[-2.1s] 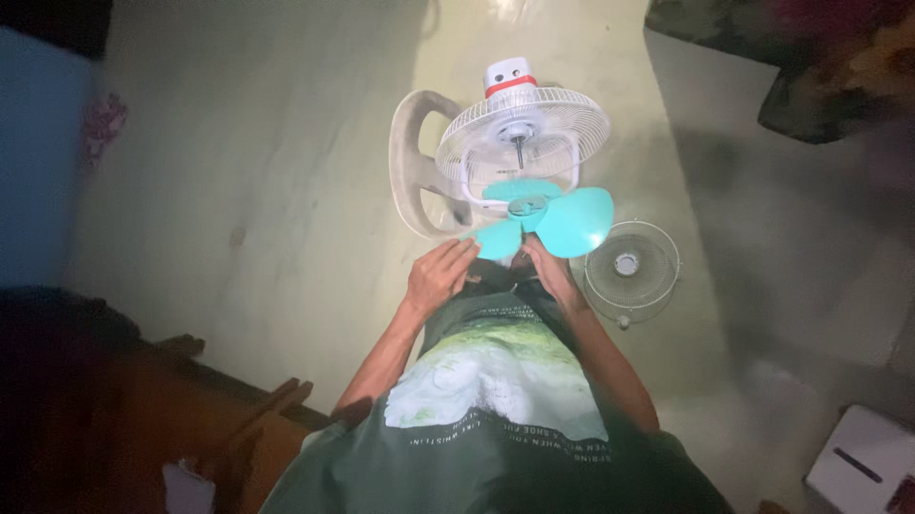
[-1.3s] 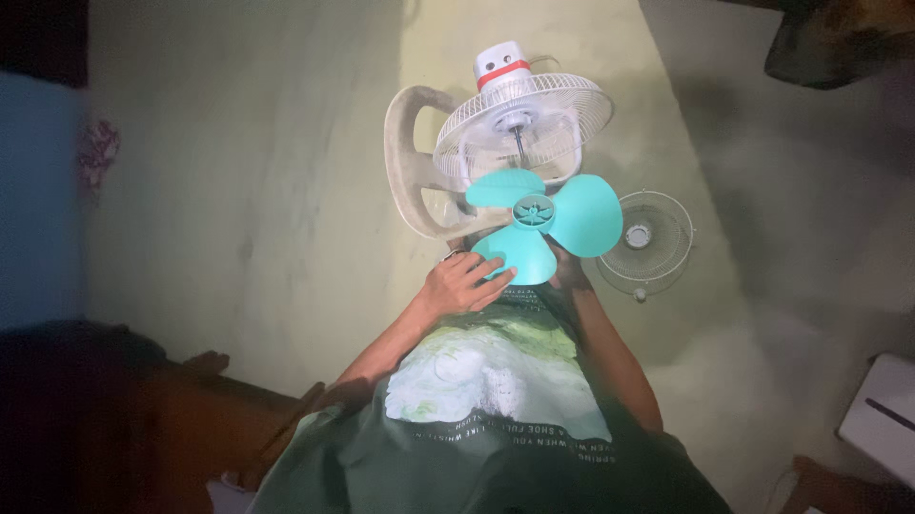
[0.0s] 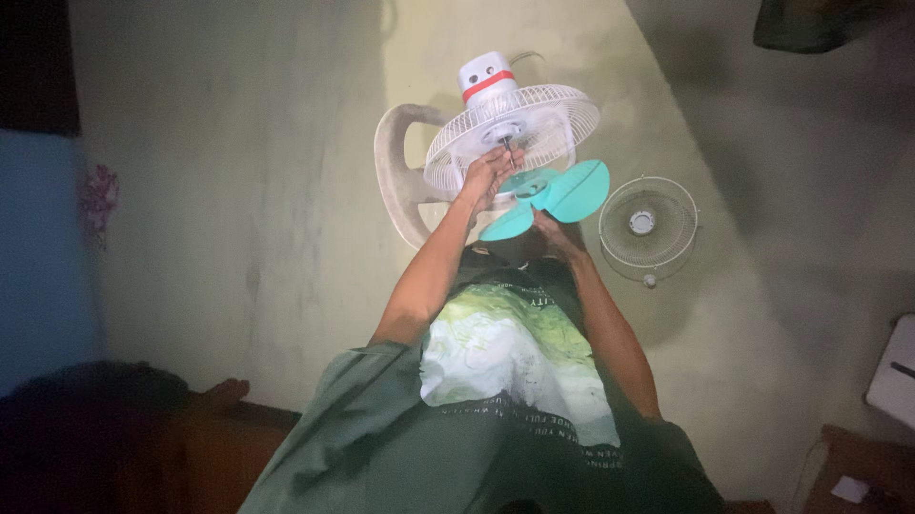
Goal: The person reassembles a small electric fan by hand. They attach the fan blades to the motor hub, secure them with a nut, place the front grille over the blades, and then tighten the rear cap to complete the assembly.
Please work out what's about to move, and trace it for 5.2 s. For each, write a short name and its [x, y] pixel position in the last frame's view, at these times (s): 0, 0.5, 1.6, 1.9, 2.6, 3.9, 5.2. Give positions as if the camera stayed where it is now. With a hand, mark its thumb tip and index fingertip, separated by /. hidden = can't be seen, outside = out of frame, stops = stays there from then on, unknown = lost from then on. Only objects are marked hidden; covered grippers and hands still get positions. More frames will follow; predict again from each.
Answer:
left hand: [507, 152]/[513, 146] [489, 170]/[495, 160] [488, 225]/[499, 205] [488, 226]/[497, 202] [531, 270]/[528, 235] [465, 172]/[464, 121] [460, 165]/[481, 120]
right hand: [525, 212]/[520, 193] [531, 203]/[522, 192] [517, 214]/[555, 180] [526, 209]/[560, 182] [540, 218]/[542, 197] [523, 212]/[514, 197] [539, 191]/[527, 205]

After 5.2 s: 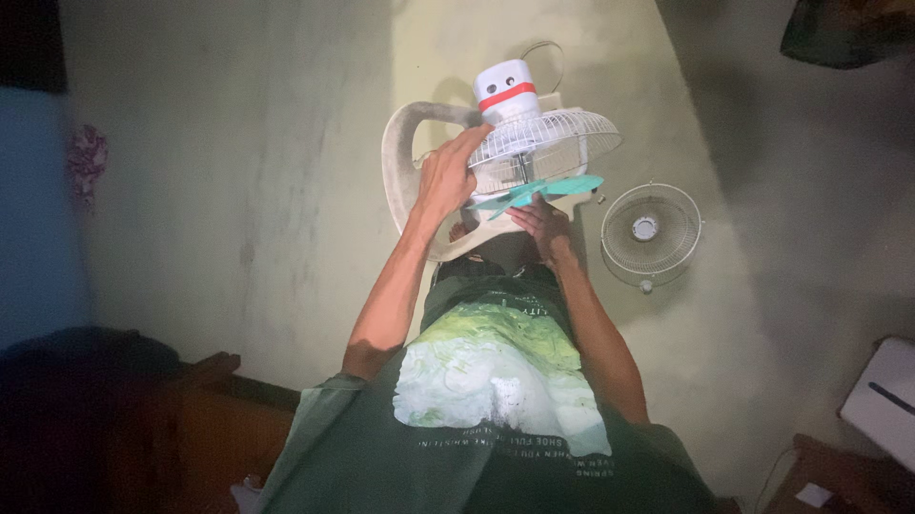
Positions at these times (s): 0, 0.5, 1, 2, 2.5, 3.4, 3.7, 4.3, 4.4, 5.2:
white fan body with red stripe and rear grille: [519, 136] [518, 136] [518, 133] [515, 135] [515, 134] [519, 142] [519, 142] [519, 149] [520, 150] [514, 162]
left hand: [461, 170]/[488, 126] [460, 172]/[487, 125] [464, 175]/[481, 124] [520, 163]/[519, 166] [519, 162]/[516, 167] [499, 176]/[499, 175] [479, 186]/[476, 171] [512, 105]/[494, 80] [513, 107]/[496, 78] [505, 125]/[484, 87]

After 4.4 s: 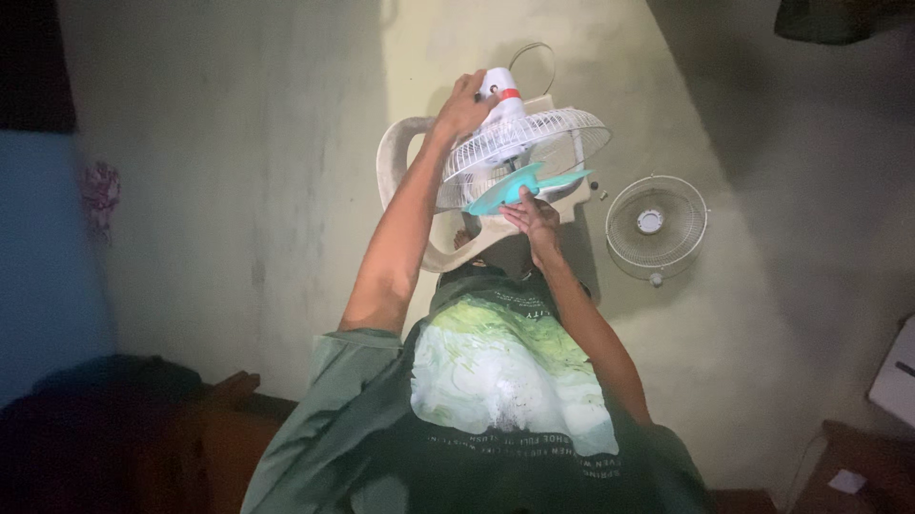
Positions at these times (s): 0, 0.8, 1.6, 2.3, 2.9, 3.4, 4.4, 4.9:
teal three-blade fan propeller: [520, 186] [506, 183] [498, 143] stops
white fan body with red stripe and rear grille: [509, 137] [501, 146] [474, 119] stops
left hand: [500, 95]/[482, 69] [494, 114]/[471, 78] [381, 217]/[395, 215] [417, 244]/[428, 240] [428, 248]/[440, 245] [445, 277]/[456, 272] [630, 303]/[631, 297] [640, 315]/[645, 306]
right hand: [524, 191]/[514, 202] [518, 187]/[514, 192] [545, 219]/[540, 216] [537, 178]/[557, 137] [548, 246]/[562, 225] [558, 281]/[553, 278] [719, 326]/[711, 321] [684, 315]/[683, 309]

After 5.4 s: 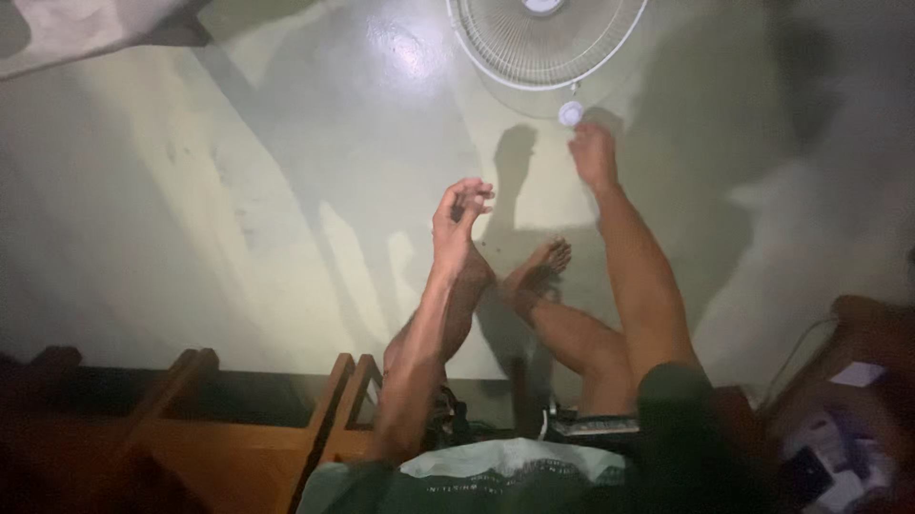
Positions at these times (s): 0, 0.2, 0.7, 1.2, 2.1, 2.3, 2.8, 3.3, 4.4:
small white plastic blade nut: [570, 113] [563, 106] [560, 132] [517, 190] hidden hidden hidden hidden hidden
left hand: [478, 195]/[479, 179] [486, 187]/[484, 171] [490, 194]/[486, 174] [469, 242]/[471, 229] outside unknown
right hand: [573, 140]/[578, 128] [561, 122]/[570, 102] [563, 136]/[569, 110] [516, 204]/[529, 183] unknown

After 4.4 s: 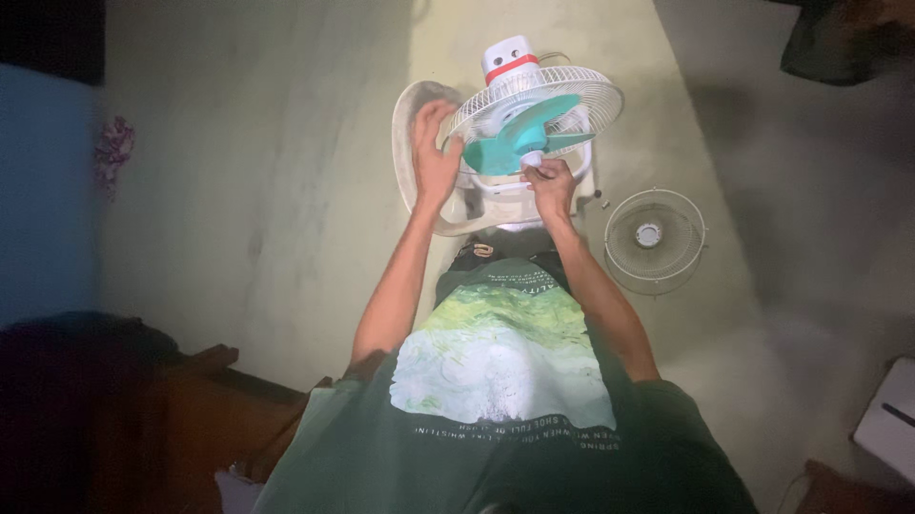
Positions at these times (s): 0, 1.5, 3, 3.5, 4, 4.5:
left hand: [457, 141]/[454, 109] [467, 138]/[480, 94] stops
right hand: [526, 167]/[539, 161] [538, 163]/[547, 158] [555, 163]/[541, 164] [563, 164]/[551, 161] [553, 167]/[539, 162] [550, 167]/[538, 162]

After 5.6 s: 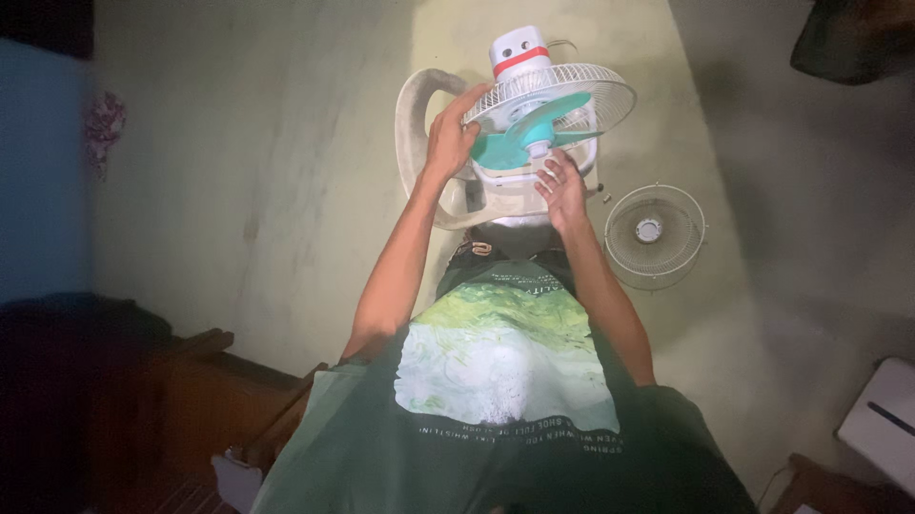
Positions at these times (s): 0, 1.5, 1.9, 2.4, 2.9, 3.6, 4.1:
left hand: [472, 130]/[485, 85] [503, 136]/[503, 130] [504, 138]/[501, 133] [503, 138]/[503, 134] [506, 140]/[504, 132] [533, 219]/[532, 209] [613, 243]/[611, 232]
right hand: [562, 157]/[555, 150] [548, 153]/[527, 160] [540, 153]/[535, 155] [536, 152]/[536, 156] [537, 156]/[540, 155] [619, 257]/[605, 246] [723, 294]/[712, 284]

